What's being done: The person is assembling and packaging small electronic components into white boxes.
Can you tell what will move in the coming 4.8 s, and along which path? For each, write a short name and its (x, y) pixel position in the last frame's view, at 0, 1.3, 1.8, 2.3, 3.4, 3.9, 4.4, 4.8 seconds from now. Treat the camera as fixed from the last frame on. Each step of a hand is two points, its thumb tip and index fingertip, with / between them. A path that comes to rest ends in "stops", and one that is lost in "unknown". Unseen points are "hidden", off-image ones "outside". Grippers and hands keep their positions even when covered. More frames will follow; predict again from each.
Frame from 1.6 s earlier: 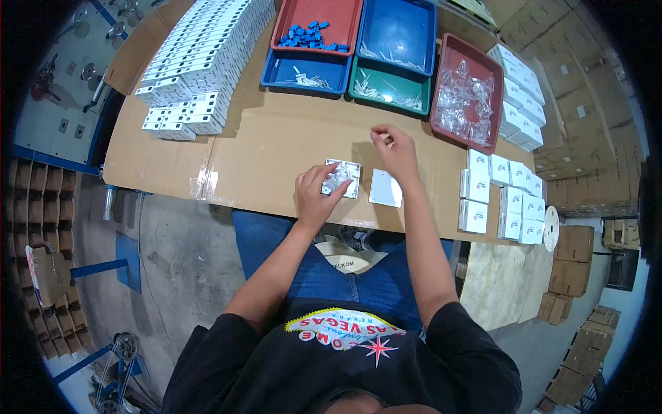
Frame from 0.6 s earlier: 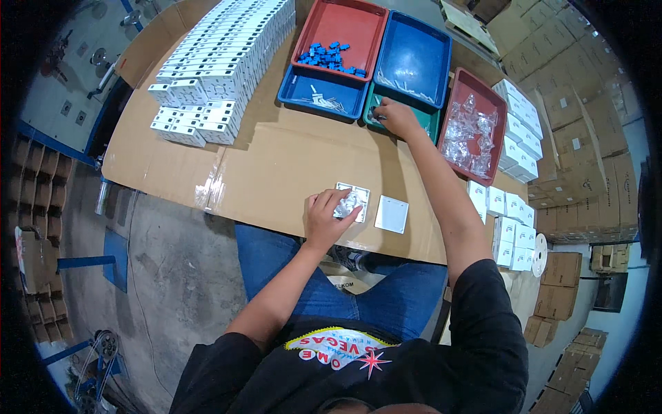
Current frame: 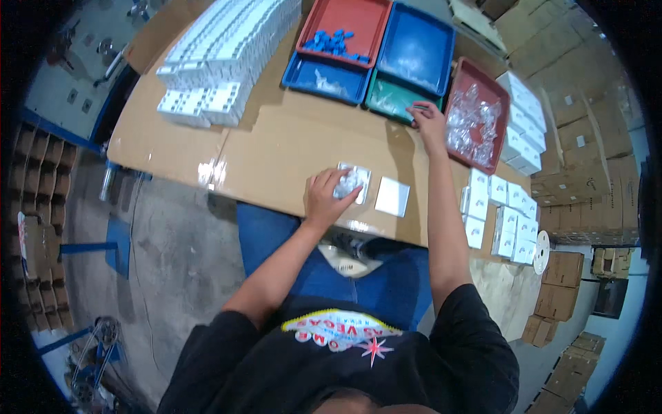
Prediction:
small clear plastic bag: (348, 184) (350, 182) (345, 182) (347, 184) (348, 181) (361, 186) (379, 192) (385, 189)
thin white plastic piece: (411, 112) (362, 175) hidden hidden hidden hidden hidden hidden
thin clear plastic sleeve: hidden hidden hidden (401, 67) (403, 119) (390, 178) (387, 178) (391, 184)
right hand: (409, 108)/(413, 104) (366, 177)/(366, 175) (401, 146)/(401, 141) (401, 68)/(400, 64) (411, 119)/(413, 115) (405, 177)/(410, 171) (397, 187)/(400, 183) (402, 197)/(399, 187)

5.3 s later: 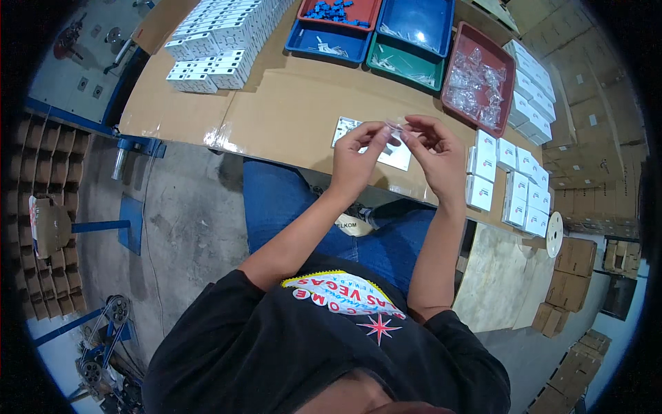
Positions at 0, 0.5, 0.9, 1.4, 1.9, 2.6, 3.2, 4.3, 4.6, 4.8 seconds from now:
left hand: (389, 135)/(391, 128) (382, 129)/(386, 126) (381, 129)/(384, 126) (377, 128)/(382, 123) (381, 129)/(384, 122) stops
right hand: (404, 135)/(407, 118) (406, 130)/(406, 127) (406, 132)/(403, 127) (404, 133)/(402, 127) (400, 135)/(399, 130) (401, 136)/(402, 132) (400, 135)/(401, 135) (395, 135)/(394, 133) stops

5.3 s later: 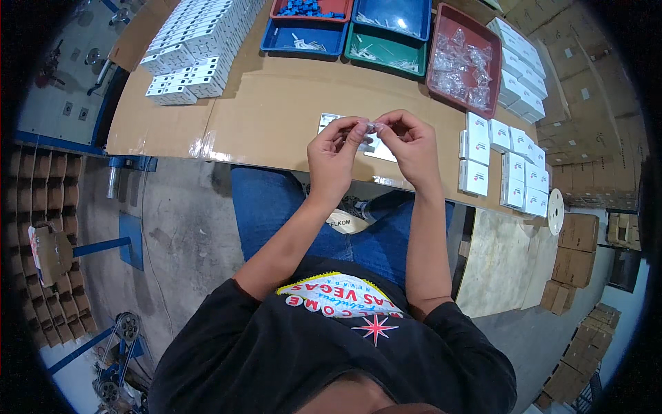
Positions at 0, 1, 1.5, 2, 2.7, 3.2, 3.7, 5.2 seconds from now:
small clear plastic bag: (371, 129) (375, 130) (373, 129) (391, 143) (413, 150) (407, 152) (396, 152) (363, 127)
left hand: (362, 126)/(364, 119) (365, 128)/(368, 121) (368, 129)/(369, 119) (381, 140)/(383, 125) (399, 145)/(403, 132) (396, 147)/(400, 135) (391, 141)/(393, 131) (364, 111)/(365, 112)
right hand: (377, 126)/(375, 123) (379, 127)/(380, 124) (376, 127)/(377, 123) (394, 140)/(401, 133) (411, 147)/(423, 137) (406, 146)/(417, 136) (402, 146)/(409, 136) (377, 119)/(376, 118)

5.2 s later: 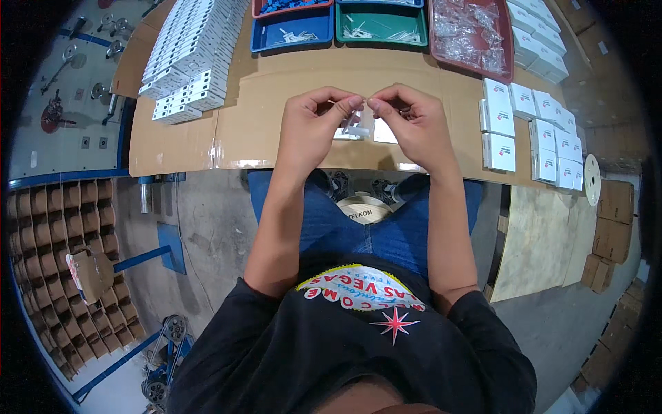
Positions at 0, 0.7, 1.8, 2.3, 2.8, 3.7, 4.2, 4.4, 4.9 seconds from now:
small clear plastic bag: (359, 117) (356, 126) (344, 117) (346, 124) (349, 121) (352, 118) stops
left hand: (356, 100)/(359, 99) (352, 110)/(359, 111) (321, 120)/(323, 107) (334, 128)/(333, 122) (340, 130)/(340, 125) (343, 122)/(339, 116) (348, 124)/(341, 108) stops
right hand: (372, 105)/(372, 105) (373, 120)/(373, 113) (357, 109)/(352, 106) (361, 123)/(357, 119) (360, 123)/(358, 118) (364, 117)/(361, 112) stops

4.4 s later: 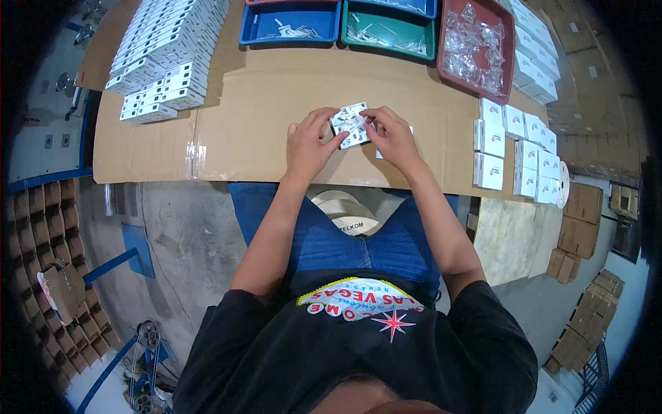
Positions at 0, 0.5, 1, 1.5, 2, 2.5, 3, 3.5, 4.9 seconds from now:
small clear plastic bag: (353, 124) (352, 124) (352, 124) (354, 121) (351, 120) (350, 126) (350, 132) (355, 132) (354, 139)
left hand: (346, 135)/(339, 115) (343, 131)/(337, 115) (348, 133)/(342, 117) (347, 128)/(342, 116) (347, 128)/(340, 116) (350, 151)/(348, 142) (346, 145)/(343, 127) (351, 150)/(350, 133) (352, 155)/(348, 141)
right hand: (367, 128)/(363, 121) (364, 126)/(363, 119) (363, 123)/(364, 118) (364, 120)/(364, 117) (365, 127)/(363, 121) (359, 122)/(355, 117) (356, 128)/(352, 123) (369, 136)/(364, 129) (364, 141)/(359, 134)

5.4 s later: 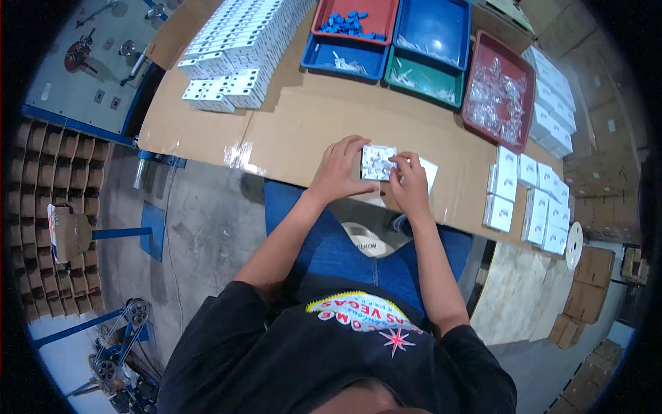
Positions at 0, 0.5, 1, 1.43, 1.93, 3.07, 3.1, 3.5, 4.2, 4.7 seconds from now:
small blue connector: hidden hidden (363, 18) (367, 10) (407, 53) (487, 128) (482, 126) (395, 136) (369, 151) (369, 151)
left hand: (376, 183)/(367, 144) (343, 157)/(343, 143) (347, 162)/(343, 146) (350, 161)/(345, 145) (346, 159)/(343, 143) (356, 171)/(342, 136) (360, 178)/(344, 135) (368, 186)/(352, 136) (368, 183)/(360, 144) (369, 182)/(360, 146)
right hand: (392, 173)/(390, 164) (387, 64)/(386, 59) (365, 19)/(363, 11) (367, 14)/(367, 7) (416, 54)/(409, 41) (502, 139)/(474, 104) (501, 136)/(471, 103) (395, 143)/(399, 130) (372, 159)/(371, 144) (372, 158)/(371, 143)

